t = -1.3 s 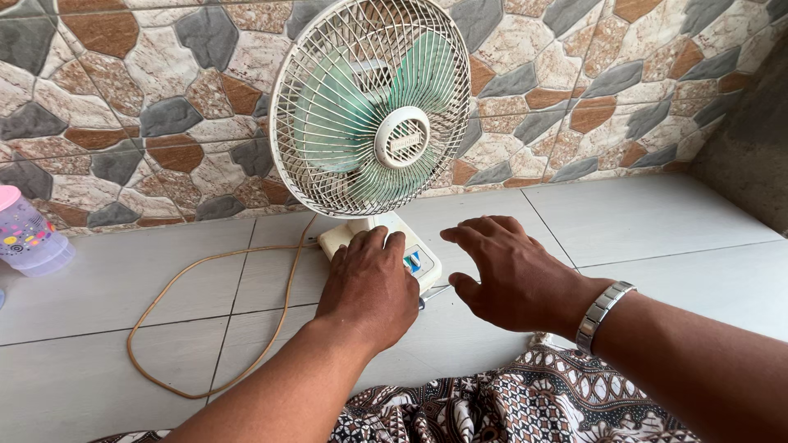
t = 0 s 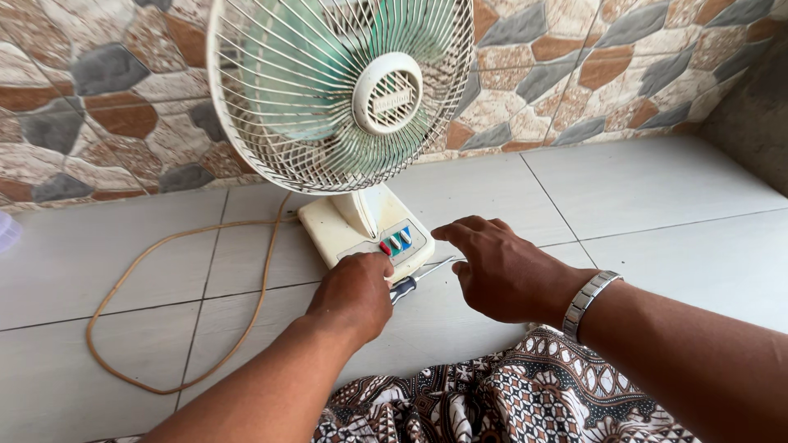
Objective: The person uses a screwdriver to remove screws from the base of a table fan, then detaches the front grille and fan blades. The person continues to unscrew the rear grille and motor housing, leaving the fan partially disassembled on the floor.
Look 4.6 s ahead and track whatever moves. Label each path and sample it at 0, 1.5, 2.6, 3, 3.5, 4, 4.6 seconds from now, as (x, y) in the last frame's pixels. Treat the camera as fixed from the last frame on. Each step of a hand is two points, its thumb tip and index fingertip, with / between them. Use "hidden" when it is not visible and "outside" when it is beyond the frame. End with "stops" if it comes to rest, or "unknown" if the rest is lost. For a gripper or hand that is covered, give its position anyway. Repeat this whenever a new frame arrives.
black-handled screwdriver: (404, 287) (421, 280) (434, 282) (418, 254) (430, 248) (441, 253) (448, 252)
metal screwdriver shaft: (435, 267) (461, 224) (501, 225) (481, 248) (504, 195) (507, 203) (515, 204)
left hand: (378, 290)/(387, 273) (425, 308)/(410, 281) (453, 304)/(440, 287) (440, 274)/(427, 248) (450, 272)/(436, 247) (454, 278)/(443, 248) (461, 277)/(452, 249)
right hand: (460, 270)/(434, 231) (471, 250)/(479, 253) (508, 209)/(501, 227) (482, 226)/(474, 215) (497, 195)/(477, 206) (499, 207)/(478, 216) (511, 202)/(485, 208)

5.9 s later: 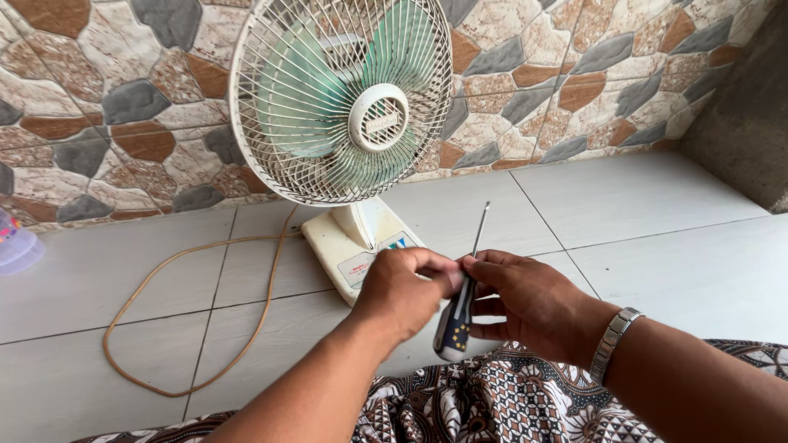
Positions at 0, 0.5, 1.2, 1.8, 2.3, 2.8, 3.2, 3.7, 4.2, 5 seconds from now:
white table fan with green blades: (348, 138) (348, 138) (322, 172) (326, 175) (302, 220) (291, 225) (271, 224) (289, 234) (307, 231) (363, 256)
black-handled screwdriver: (461, 308) (490, 305) (499, 297) (506, 290) (507, 270) (480, 259) (449, 265) (453, 304) (484, 344) (494, 344)
metal screwdriver shaft: (480, 230) (469, 238) (467, 238) (485, 234) (488, 218) (462, 211) (426, 220) (425, 254) (454, 290) (444, 294)
left hand: (457, 278)/(455, 274) (407, 241)/(405, 243) (359, 215)/(333, 213) (397, 221)/(374, 217) (381, 209)/(375, 210) (366, 219)/(367, 225) (347, 222)/(348, 228) (343, 247)/(339, 270) (384, 225)/(369, 259) (382, 234)/(336, 217)
right hand: (468, 258)/(456, 275) (480, 255)/(462, 281) (477, 258)/(466, 275) (479, 269)/(480, 267) (471, 263)/(482, 263) (436, 264)/(462, 262) (409, 277)/(432, 271) (426, 308)/(426, 300) (460, 318)/(452, 320) (488, 333)/(465, 322)

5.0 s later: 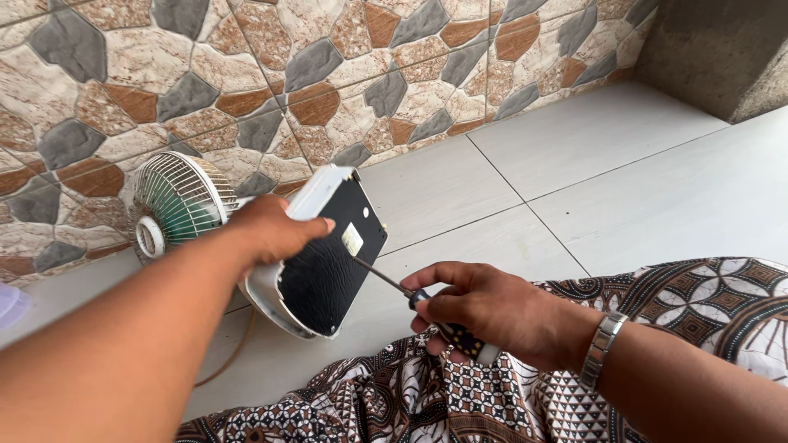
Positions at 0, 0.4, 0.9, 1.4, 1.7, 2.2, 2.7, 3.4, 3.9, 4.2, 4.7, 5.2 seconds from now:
white table fan with green blades: (302, 252) (277, 236) (274, 236) (281, 231) (286, 225) (286, 221) (290, 222) (296, 216) stops
black-handled screwdriver: (431, 311) (386, 311) (389, 345) (389, 337) (395, 326) (398, 319) (406, 307) (419, 275) (431, 275) (420, 282) (427, 261) (430, 273)
metal screwdriver shaft: (379, 274) (340, 287) (347, 326) (348, 319) (354, 310) (357, 304) (361, 297) (371, 280) (375, 277) (373, 282) (376, 275) (378, 277)
small metal screw: (332, 329) (332, 329) (332, 329) (332, 329) (332, 329) (332, 329) (332, 329) (332, 329) (318, 285) (313, 288) (318, 289) (322, 283)
left hand: (331, 228)/(290, 220) (306, 202)/(283, 210) (307, 193)/(268, 197) (315, 185)/(275, 188) (315, 175)/(274, 181) (318, 170)/(276, 176) (320, 170)/(276, 175) (323, 166)/(276, 170) (321, 160)/(288, 172) stops
right hand: (418, 303)/(407, 296) (375, 318)/(368, 307) (382, 344)/(380, 341) (378, 338)/(379, 333) (386, 328)/(386, 322) (390, 320)/(389, 316) (397, 310)/(401, 297) (407, 295)/(401, 269) (430, 244)/(435, 268) (415, 274)/(428, 290) (439, 240)/(444, 235) (446, 244)/(451, 243)

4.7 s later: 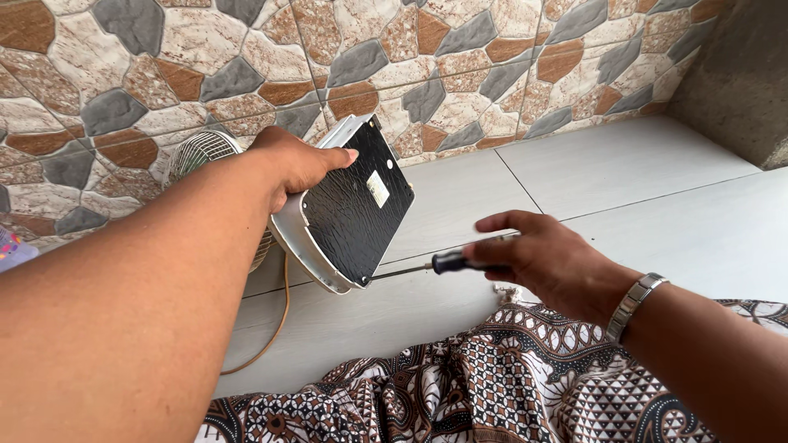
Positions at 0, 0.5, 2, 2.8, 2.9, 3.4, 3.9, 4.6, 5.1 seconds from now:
white table fan with green blades: (320, 206) (320, 200) (326, 197) stops
black-handled screwdriver: (453, 262) (455, 275) (465, 251) (470, 249) stops
metal screwdriver shaft: (400, 272) (402, 275) (411, 259) (415, 258) stops
small metal screw: (364, 279) (369, 274) (376, 268) (382, 264) stops
right hand: (469, 242)/(471, 238) (476, 247)/(477, 247) (499, 234)/(514, 219) (517, 240)/(511, 228) (514, 244)/(516, 231) (510, 244)/(508, 226) (519, 218)/(507, 220) (504, 260)/(519, 229) (509, 238)/(501, 227)

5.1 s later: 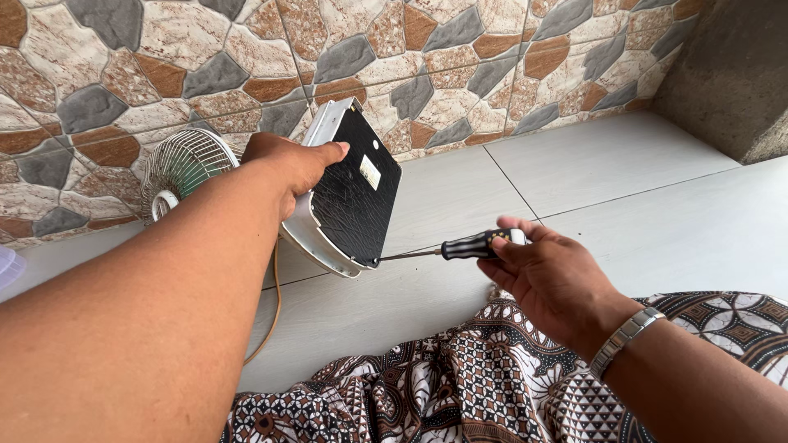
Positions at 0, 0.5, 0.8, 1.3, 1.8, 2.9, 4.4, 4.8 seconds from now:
white table fan with green blades: (320, 192) (324, 194) (323, 193) (325, 198) (321, 192) (275, 202) (299, 216) (303, 213)
black-handled screwdriver: (465, 247) (464, 274) (463, 247) (477, 281) (426, 302) (462, 299) (514, 246) (516, 213)
metal screwdriver shaft: (410, 255) (410, 267) (410, 257) (452, 319) (428, 348) (441, 344) (463, 266) (462, 221)
small metal screw: (376, 260) (378, 263) (377, 262) (379, 265) (384, 254) (443, 250) hidden (474, 267)
left hand: (346, 152)/(302, 166) (348, 155)/(307, 163) (349, 155)/(308, 167) (353, 157)/(308, 167) (351, 142)/(311, 158) (381, 173)/(341, 179) (413, 198)/(364, 191) (425, 200)/(374, 182)
right hand: (499, 236)/(491, 224) (485, 238)/(477, 268) (475, 244)/(497, 220) (474, 222)/(477, 231) (389, 250)/(396, 263) (450, 248)/(450, 256) (528, 216)/(536, 220) (546, 188)/(537, 200)

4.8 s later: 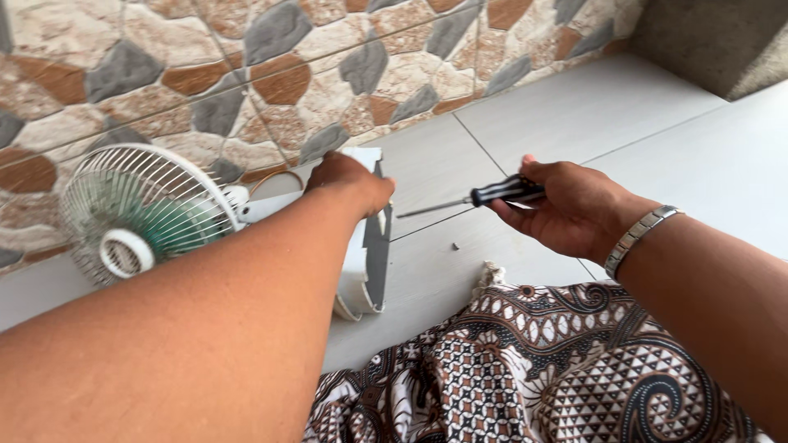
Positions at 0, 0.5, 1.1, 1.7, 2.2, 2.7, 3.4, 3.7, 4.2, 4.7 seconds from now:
white table fan with green blades: (252, 219) (295, 244) (265, 247) (265, 247) (266, 248) (266, 248) (279, 251) (282, 252) stops
black-handled screwdriver: (495, 193) (461, 167) (423, 138) (418, 143) (418, 143) (418, 141) (433, 138) (439, 150) (441, 146) (443, 142)
metal screwdriver shaft: (435, 208) (401, 176) (352, 136) (349, 142) (352, 139) (352, 139) (367, 144) (371, 148) stops
left hand: (392, 186)/(332, 171) (345, 173)/(301, 178) (305, 179)/(271, 181) (307, 177)/(279, 180) (308, 175)/(279, 181) (311, 176)/(275, 178) (324, 182)/(267, 173) (326, 184)/(273, 180) (327, 187)/(273, 179) (331, 191)/(277, 187)
right hand: (526, 161)/(517, 176) (497, 139)/(484, 159) (459, 121)/(455, 131) (449, 124)/(440, 139) (450, 126)/(440, 140) (452, 124)/(459, 136) (467, 128)/(474, 121) (503, 117)/(472, 143) (488, 110)/(473, 142) (492, 127)/(477, 143)

